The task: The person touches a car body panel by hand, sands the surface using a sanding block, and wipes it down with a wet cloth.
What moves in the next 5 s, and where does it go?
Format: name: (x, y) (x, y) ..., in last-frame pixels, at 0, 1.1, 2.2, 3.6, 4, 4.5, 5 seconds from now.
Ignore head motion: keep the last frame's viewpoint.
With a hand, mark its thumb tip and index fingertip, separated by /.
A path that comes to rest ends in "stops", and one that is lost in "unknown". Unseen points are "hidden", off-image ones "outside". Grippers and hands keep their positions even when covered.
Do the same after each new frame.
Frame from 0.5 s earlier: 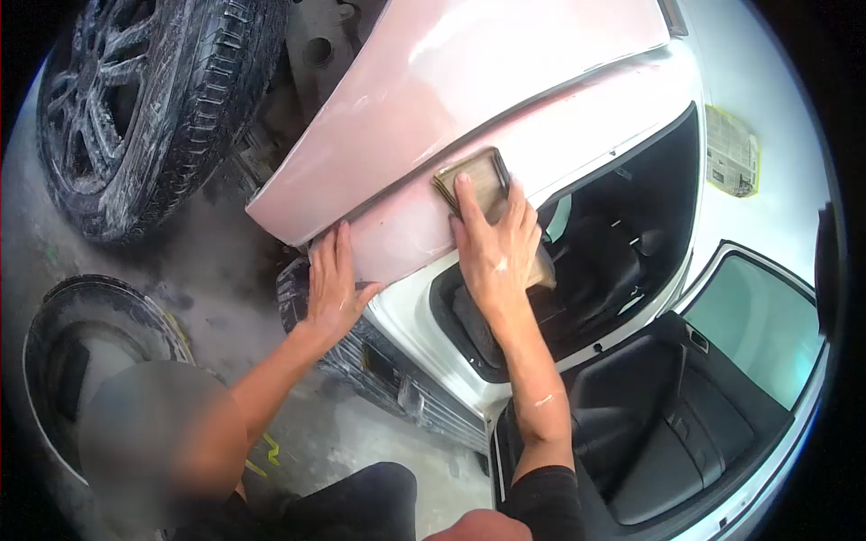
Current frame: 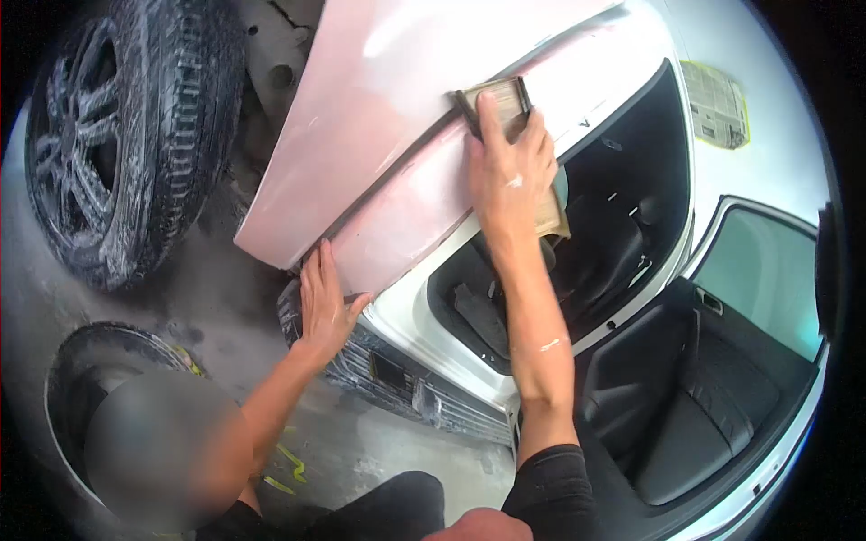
sanding block wrapped in sandpaper: (514, 160) (531, 194) (504, 214) (509, 213) (482, 229) (521, 171) (464, 229)
right hand: (478, 144)/(486, 95) (500, 179)/(506, 139) (476, 206)/(473, 168) (478, 203)/(488, 161) (454, 220)/(443, 181) (491, 154)/(490, 105) (435, 227)/(421, 183)

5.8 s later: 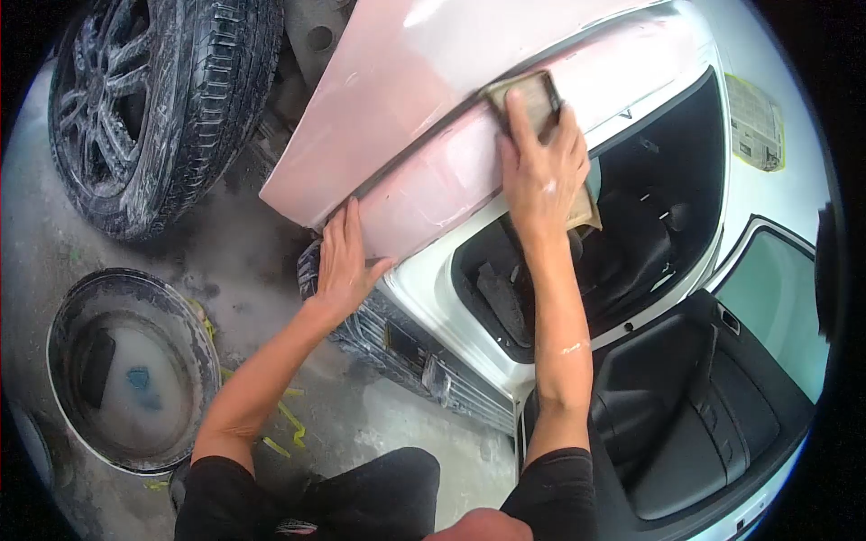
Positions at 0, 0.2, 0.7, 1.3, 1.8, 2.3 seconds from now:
sanding block wrapped in sandpaper: (547, 156) (513, 208) (565, 153) (493, 250) (361, 392) (362, 386)
left hand: (386, 261)/(352, 200) (388, 260)/(352, 199) (387, 261)/(350, 199) (383, 255)/(356, 198) (472, 196)/(475, 128) (504, 177)/(521, 133)
right hand: (510, 142)/(511, 94) (480, 214)/(476, 171) (529, 137)/(536, 91) (465, 253)/(466, 215) (356, 372)/(349, 339) (354, 373)/(346, 338)

